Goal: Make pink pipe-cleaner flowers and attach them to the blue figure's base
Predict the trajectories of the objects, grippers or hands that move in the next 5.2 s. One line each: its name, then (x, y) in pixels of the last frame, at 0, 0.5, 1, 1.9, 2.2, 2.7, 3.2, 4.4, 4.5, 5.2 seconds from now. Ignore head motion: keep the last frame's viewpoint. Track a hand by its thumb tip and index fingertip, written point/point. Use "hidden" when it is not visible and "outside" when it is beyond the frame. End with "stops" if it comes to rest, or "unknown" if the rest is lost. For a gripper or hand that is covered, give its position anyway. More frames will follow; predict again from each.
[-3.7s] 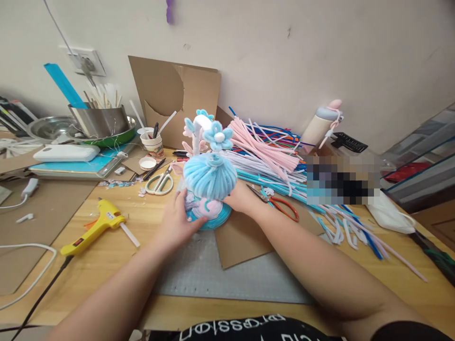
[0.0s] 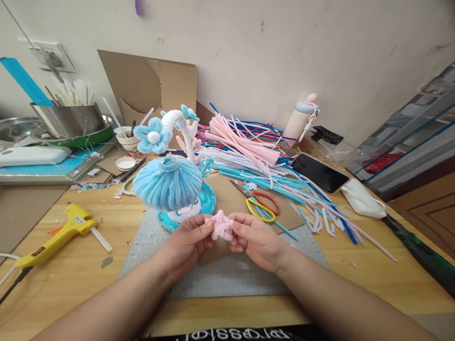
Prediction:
pink star-shaped pipe-cleaner flower: (222, 226) (225, 225) (221, 226) (220, 224) (221, 228) (222, 226) (216, 308) (215, 230) stops
left hand: (217, 220)/(220, 227) (218, 225)/(226, 225) (222, 232)/(227, 236) (224, 229)/(222, 232) (223, 232)/(226, 234) (225, 232)/(227, 227) (222, 226)/(218, 228) (218, 223)/(213, 224) (216, 218)/(216, 226) (221, 232)/(213, 242)
right hand: (230, 224)/(226, 230) (235, 216)/(225, 228) (229, 222)/(226, 238) (230, 219)/(227, 228) (228, 227)/(225, 234) (234, 216)/(228, 224) (226, 219)/(229, 221) (219, 232)/(216, 229) (217, 232)/(218, 232) (216, 234)/(219, 238)

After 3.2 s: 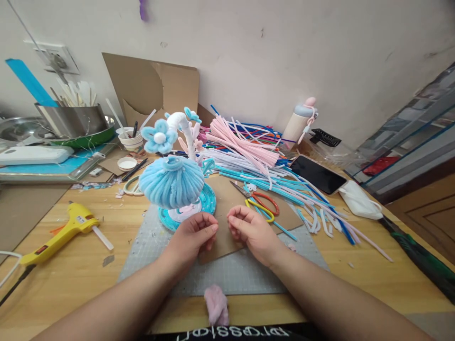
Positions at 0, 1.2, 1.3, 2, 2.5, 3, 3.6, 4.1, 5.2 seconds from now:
pink star-shaped pipe-cleaner flower: (216, 305) (216, 229) (218, 229) (218, 230) (225, 229) (221, 229) (218, 231) (217, 227) (222, 234)
left hand: (223, 225)/(218, 228) (218, 222)/(214, 223) (216, 218)/(216, 225) (221, 231)/(213, 241) (221, 234)/(226, 222) (222, 227)/(222, 231) (224, 235)/(220, 236) (222, 225)/(223, 228) (220, 225)/(224, 237)
right hand: (227, 218)/(229, 221) (219, 231)/(217, 229) (218, 231)/(218, 231) (217, 233)/(219, 237) (234, 226)/(226, 221) (224, 224)/(225, 227) (226, 226)/(228, 231) (227, 220)/(227, 228) (226, 222)/(230, 231)

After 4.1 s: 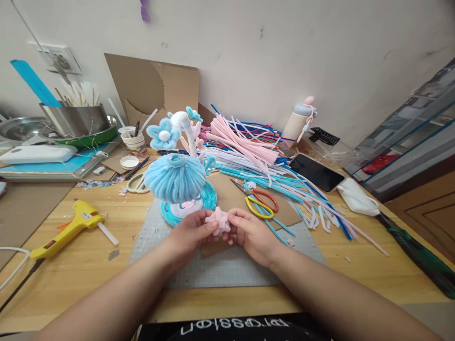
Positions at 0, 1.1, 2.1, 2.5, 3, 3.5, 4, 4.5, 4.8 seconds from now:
pink star-shaped pipe-cleaner flower: (218, 222) (223, 228) (220, 226) (217, 221) (214, 224) (217, 222) (223, 233) (224, 237) (220, 233)
single pink pipe cleaner: hidden hidden hidden hidden hidden (243, 144) (284, 121) (270, 203) (299, 234)
left hand: (222, 220)/(223, 223) (221, 219)/(225, 231) (224, 222)/(226, 232) (219, 218)/(219, 223) (217, 217)/(218, 222) (223, 222)/(223, 226) (231, 242)/(224, 236) (230, 241)/(225, 239) (227, 239)/(226, 236)
right hand: (228, 215)/(227, 223) (227, 216)/(230, 226) (229, 227)/(230, 230) (231, 212)/(224, 216) (250, 190)/(249, 192) (260, 161)/(260, 165) (318, 118)/(296, 115) (339, 229)/(315, 197) (247, 235)/(232, 224)

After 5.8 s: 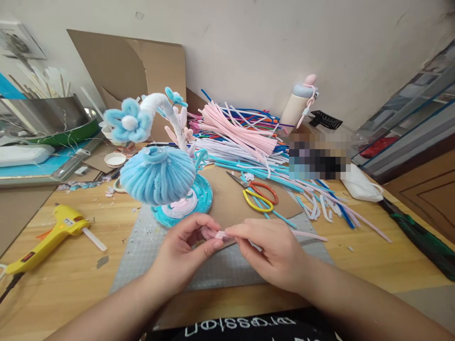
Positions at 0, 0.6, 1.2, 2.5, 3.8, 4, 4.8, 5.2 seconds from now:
single pink pipe cleaner: (299, 234) (298, 237) (297, 242) (246, 279) (245, 274) (246, 273) (269, 297) (284, 313)
left hand: (225, 239)/(219, 231) (218, 232)/(214, 232) (215, 224)/(212, 227) (212, 223)/(208, 223) (212, 223)/(207, 226) (210, 221)/(207, 224) (205, 219)/(201, 222) (200, 222)/(196, 220)
right hand: (240, 243)/(225, 238) (240, 239)/(229, 238) (232, 239)/(220, 231) (224, 235)/(223, 229) (226, 226)/(222, 223) (221, 236)/(220, 226) (225, 240)/(221, 218) (223, 239)/(224, 238)

